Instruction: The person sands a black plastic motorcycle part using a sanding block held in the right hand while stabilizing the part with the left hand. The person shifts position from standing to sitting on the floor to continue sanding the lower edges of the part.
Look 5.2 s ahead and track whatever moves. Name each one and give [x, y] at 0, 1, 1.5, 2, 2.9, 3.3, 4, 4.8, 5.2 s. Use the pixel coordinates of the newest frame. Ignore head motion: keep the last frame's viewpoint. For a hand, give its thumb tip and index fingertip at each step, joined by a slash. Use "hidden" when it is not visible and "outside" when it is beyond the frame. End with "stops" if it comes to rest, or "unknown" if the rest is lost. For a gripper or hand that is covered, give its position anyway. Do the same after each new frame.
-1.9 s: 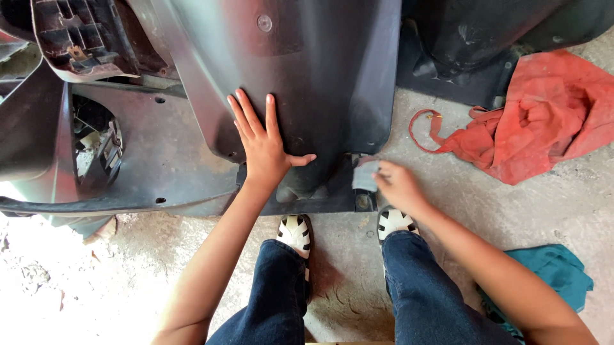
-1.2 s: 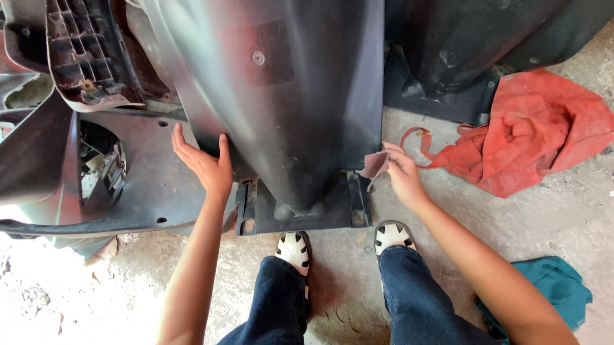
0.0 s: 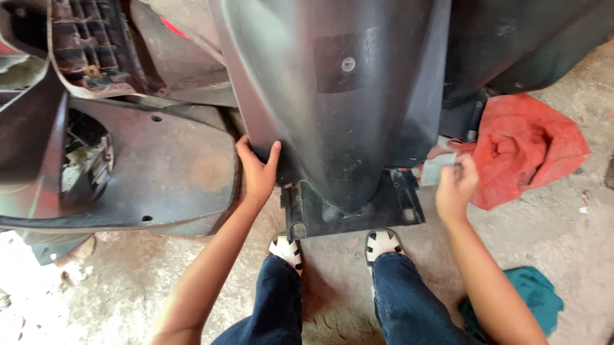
black plastic motorcycle panel: [345, 110] [295, 227] [295, 227] [295, 227] [287, 213] [292, 211] [303, 213] [294, 211] [290, 213]
small gray sandpaper piece: [436, 170] [429, 270] [435, 292] [416, 273] [423, 240] [432, 236] [408, 249] [409, 257] [405, 259]
left hand: [277, 144]/[250, 134] [389, 282]/[385, 233] [392, 286]/[393, 269] [384, 275]/[382, 266] [356, 203]/[303, 145] [361, 199]/[308, 141] stops
right hand: [446, 161]/[442, 157] [400, 287]/[409, 251] [424, 307]/[425, 275] [423, 278]/[428, 254] [415, 251]/[416, 239] [407, 250]/[413, 238] [397, 259]/[407, 245] [397, 261]/[404, 252] [396, 269]/[403, 258]

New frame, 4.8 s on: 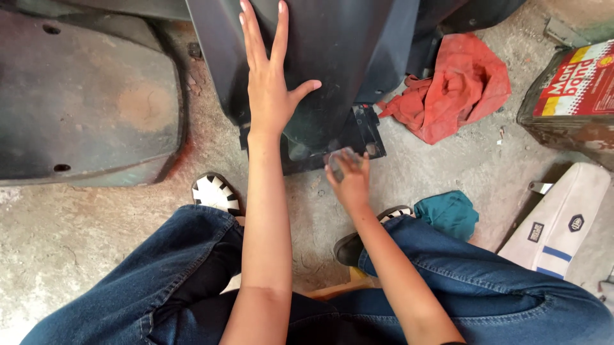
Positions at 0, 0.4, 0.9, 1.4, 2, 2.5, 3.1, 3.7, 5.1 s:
black plastic motorcycle panel: [309, 54] [305, 55] [301, 59] [295, 60] [293, 64] [293, 62] [293, 63] [298, 53] [307, 25]
small gray sandpaper piece: [342, 158] [338, 161] [369, 152] [358, 152] [333, 164] [338, 158] [341, 153] [347, 151] [347, 120]
left hand: [318, 84]/[279, 8] [321, 87]/[279, 11] [320, 87]/[276, 14] [321, 87]/[276, 14] [321, 88]/[278, 18] [319, 86]/[277, 17] [319, 84]/[277, 19] [296, 77]/[260, 23] [331, 81]/[273, 49]
right hand: [332, 164]/[337, 155] [331, 170]/[337, 160] [355, 158]/[360, 151] [344, 160]/[352, 149] [337, 180]/[325, 160] [342, 177]/[329, 157] [339, 173]/[327, 151] [346, 172]/[332, 153] [350, 127]/[355, 103]

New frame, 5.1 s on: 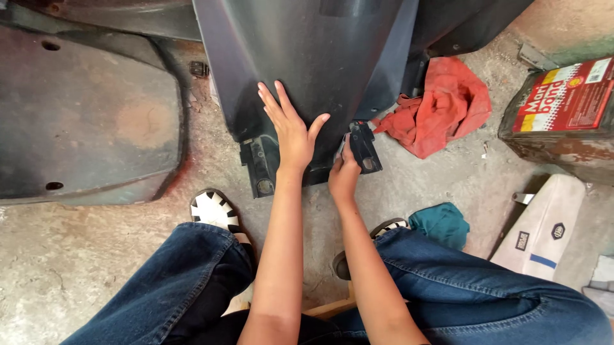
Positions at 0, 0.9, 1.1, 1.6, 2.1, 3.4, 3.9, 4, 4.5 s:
small gray sandpaper piece: [342, 148] [352, 133] [350, 133] [354, 131] [343, 148] [335, 157] [318, 164] [318, 163] [361, 150]
right hand: [344, 155]/[349, 132] [351, 136]/[354, 119] [351, 134]/[354, 115] [349, 142]/[355, 124] [345, 154]/[349, 136] [331, 176]/[341, 150] [315, 184]/[321, 156] [316, 184]/[319, 157] [364, 163]/[369, 151]

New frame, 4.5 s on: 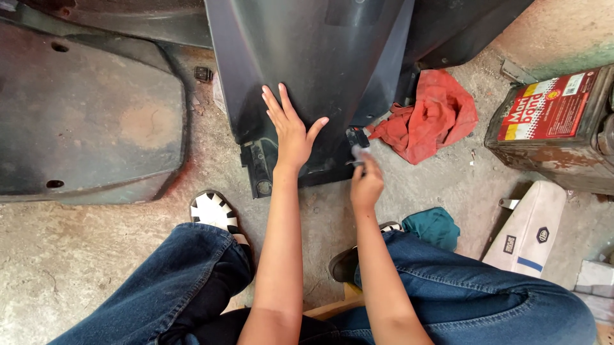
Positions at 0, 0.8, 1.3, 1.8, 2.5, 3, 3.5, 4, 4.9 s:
small gray sandpaper piece: [359, 153] [327, 179] [355, 163] [352, 172] [346, 180] [360, 162] [317, 178] [322, 176] [342, 168]
left hand: [328, 118]/[278, 86] [327, 118]/[278, 85] [327, 118]/[278, 85] [328, 118]/[278, 85] [327, 117]/[278, 85] [327, 118]/[279, 86] [329, 118]/[278, 85] [329, 118]/[280, 84] [294, 107]/[235, 62]
right hand: [362, 166]/[366, 154] [324, 190]/[326, 178] [353, 169]/[356, 164] [336, 178]/[348, 165] [336, 180]/[342, 173] [357, 165]/[375, 153] [302, 191]/[309, 182] [312, 185]/[314, 173] [323, 176]/[327, 169]

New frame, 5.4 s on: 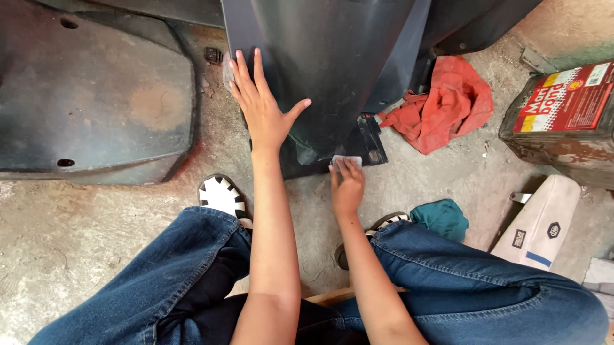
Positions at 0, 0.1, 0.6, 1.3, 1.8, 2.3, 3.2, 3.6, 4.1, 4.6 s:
small gray sandpaper piece: [347, 161] [334, 163] [311, 168] [301, 170] [308, 171] [309, 172] [342, 163] [332, 167] [346, 161] [366, 148]
left hand: [310, 100]/[253, 52] [310, 101]/[253, 53] [309, 102]/[257, 53] [324, 110]/[292, 40] [326, 110]/[291, 39] [324, 110]/[291, 40] stops
right hand: [326, 168]/[331, 162] [318, 170]/[324, 162] [296, 180]/[302, 168] [289, 186]/[289, 172] [296, 185]/[298, 171] [296, 185]/[298, 173] [329, 173]/[330, 166] [323, 177]/[326, 167] [337, 170]/[341, 159] [351, 156]/[353, 149]

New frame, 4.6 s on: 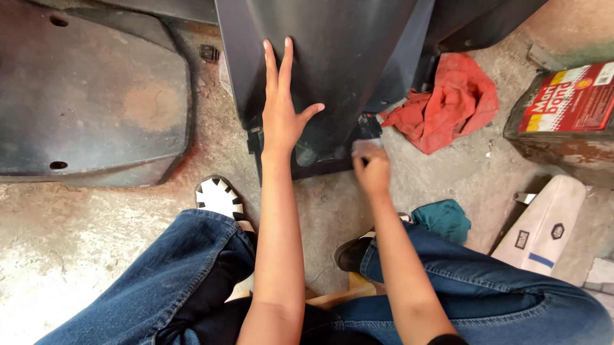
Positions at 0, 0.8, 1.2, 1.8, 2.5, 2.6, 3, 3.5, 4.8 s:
small gray sandpaper piece: [367, 147] [366, 131] [381, 125] [354, 141] [355, 137] [353, 137] [355, 126] [354, 134] [358, 126]
right hand: [353, 154]/[354, 147] [351, 139]/[352, 133] [364, 134]/[364, 128] [347, 147]/[349, 137] [356, 143]/[357, 135] [355, 141]/[357, 136] [350, 139]/[354, 120] [352, 135]/[361, 112] [354, 139]/[362, 116]

